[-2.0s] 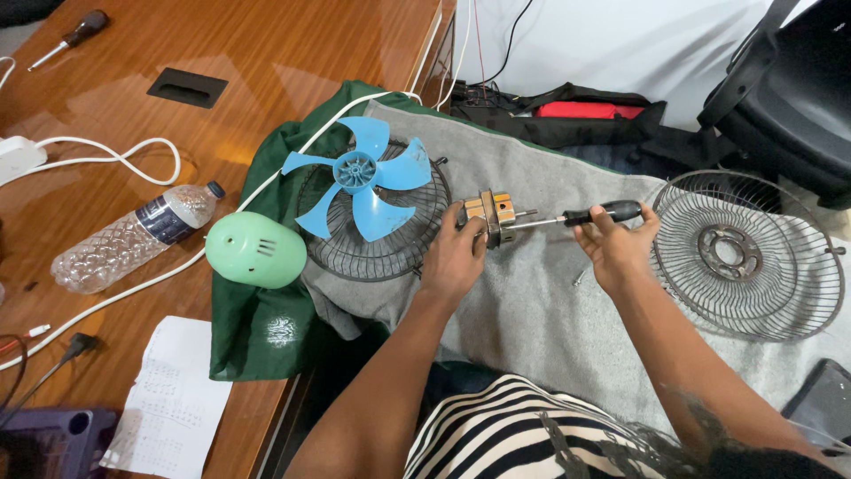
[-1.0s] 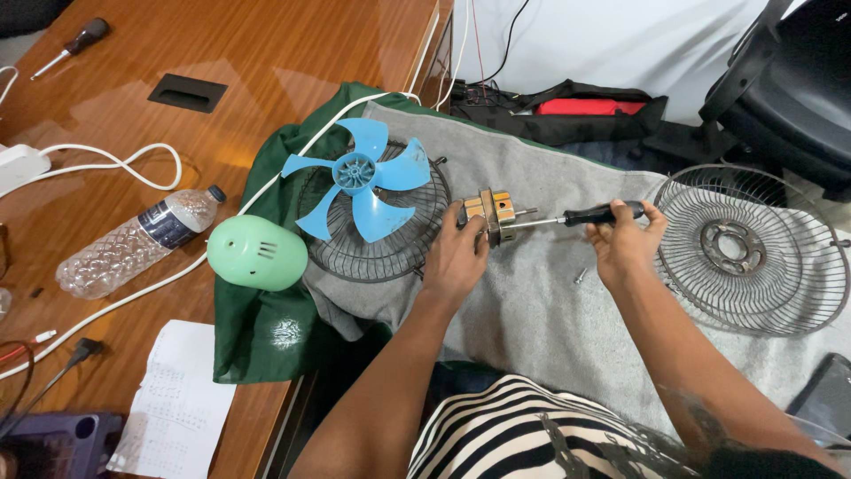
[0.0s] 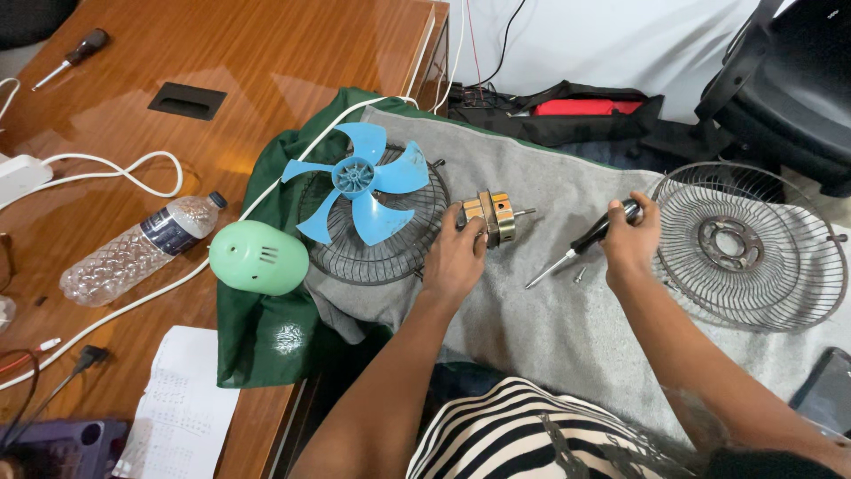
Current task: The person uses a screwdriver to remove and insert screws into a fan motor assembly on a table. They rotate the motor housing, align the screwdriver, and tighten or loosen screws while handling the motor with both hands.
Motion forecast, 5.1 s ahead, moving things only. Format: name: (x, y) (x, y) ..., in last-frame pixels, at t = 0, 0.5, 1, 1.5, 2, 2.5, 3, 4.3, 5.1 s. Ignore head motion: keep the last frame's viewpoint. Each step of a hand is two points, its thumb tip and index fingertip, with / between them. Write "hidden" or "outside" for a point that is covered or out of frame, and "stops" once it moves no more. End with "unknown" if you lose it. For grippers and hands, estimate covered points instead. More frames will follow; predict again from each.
black-handled screwdriver: (582, 245) (562, 255) stops
right hand: (611, 205)/(629, 196) (581, 221)/(602, 200) (513, 236)/(518, 230) (497, 249)/(497, 237) (501, 245)/(500, 232) (505, 243)/(503, 231) (505, 244)/(501, 232) (506, 242)/(502, 231) (509, 239)/(505, 231)

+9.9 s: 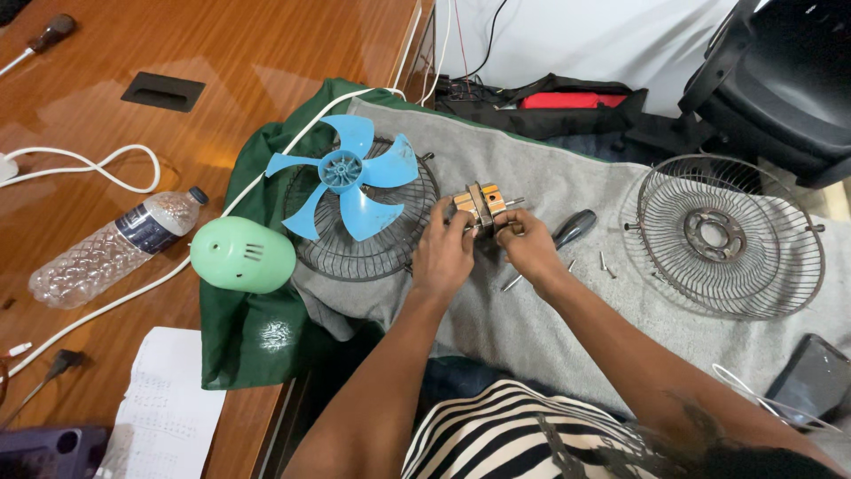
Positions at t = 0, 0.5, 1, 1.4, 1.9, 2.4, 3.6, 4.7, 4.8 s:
left hand: (474, 233)/(468, 221) (477, 233)/(467, 220) (472, 235)/(469, 223) (472, 235)/(469, 224) (472, 236)/(470, 223) (470, 230)/(467, 219) (497, 232)/(490, 230) (494, 230)/(490, 227) (489, 225)/(482, 220)
right hand: (501, 233)/(496, 225) (499, 233)/(496, 224) (498, 234)/(496, 223) (498, 233)/(496, 223) (499, 233)/(497, 221) (498, 233)/(497, 222) (508, 214)/(510, 220) (541, 198)/(535, 200) (523, 204)/(520, 202)

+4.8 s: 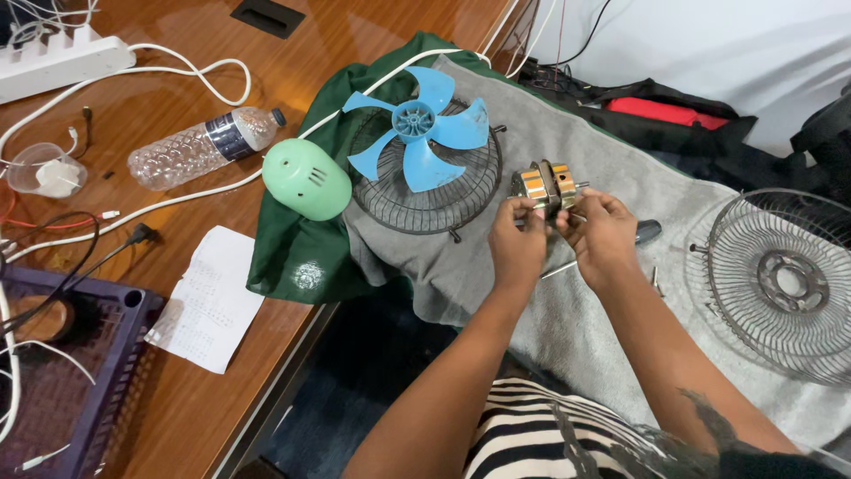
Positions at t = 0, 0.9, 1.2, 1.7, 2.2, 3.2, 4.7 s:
long metal screw: (577, 216) (531, 209) (523, 211) (526, 212) (533, 203) (558, 203) (569, 194)
left hand: (540, 210)/(534, 204) (522, 207)/(522, 202) (520, 203)/(519, 204) (522, 206)/(525, 206) (534, 186)/(530, 179) (560, 189)/(554, 199) (571, 182)/(567, 186)
right hand: (581, 199)/(579, 196) (532, 209)/(533, 201) (528, 209)/(525, 213) (528, 209)/(526, 217) (539, 199)/(533, 205) (565, 203)/(555, 210) (578, 190)/(567, 202)

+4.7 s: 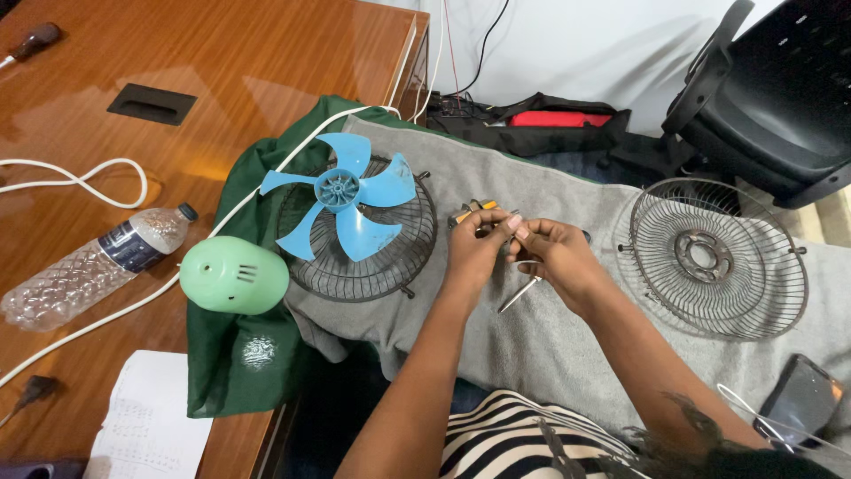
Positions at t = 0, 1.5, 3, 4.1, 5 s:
long metal screw: (513, 232) (528, 260) (526, 246) (541, 239) (534, 262)
left hand: (513, 221)/(508, 223) (525, 249)/(522, 249) (523, 240)/(523, 237) (531, 227)/(534, 227) (528, 249)/(532, 249)
right hand: (521, 228)/(513, 240) (539, 257)/(530, 267) (539, 241)/(528, 248) (548, 229)/(529, 241) (543, 252)/(527, 261)

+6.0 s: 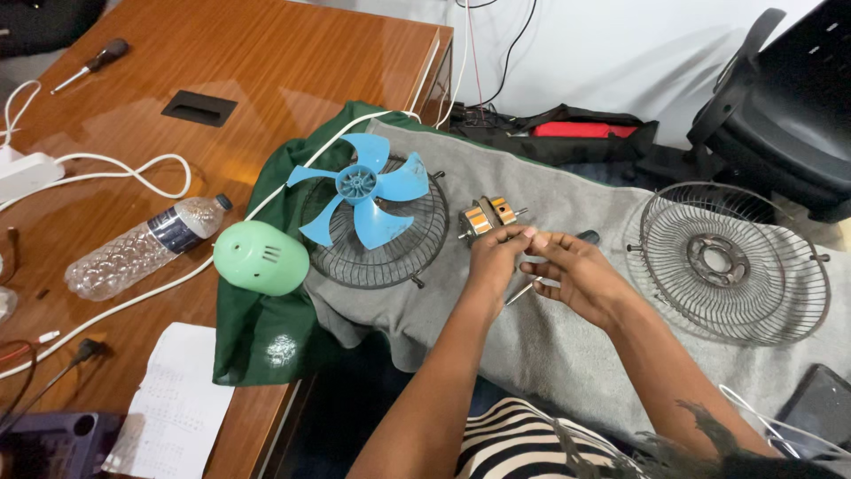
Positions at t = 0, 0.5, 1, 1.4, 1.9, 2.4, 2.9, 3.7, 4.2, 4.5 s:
long metal screw: (532, 241) (530, 259) (526, 263) (521, 266) (529, 260) (530, 289) hidden hidden hidden hidden
left hand: (528, 232)/(536, 234) (528, 245)/(532, 247) (516, 253)/(520, 254) (520, 252)/(524, 256) (525, 243)/(529, 248) (530, 276)/(528, 277) (484, 276)/(482, 271) (468, 210)/(466, 224) (484, 223)/(474, 215) (493, 244)/(479, 226)
right hand: (544, 236)/(531, 246) (538, 252)/(527, 260) (533, 256)/(519, 269) (526, 260)/(519, 270) (532, 255)/(522, 263) (535, 291)/(534, 296) (597, 293)/(598, 299) (520, 207)/(520, 202) (517, 213)/(515, 212) (529, 224)/(524, 224)

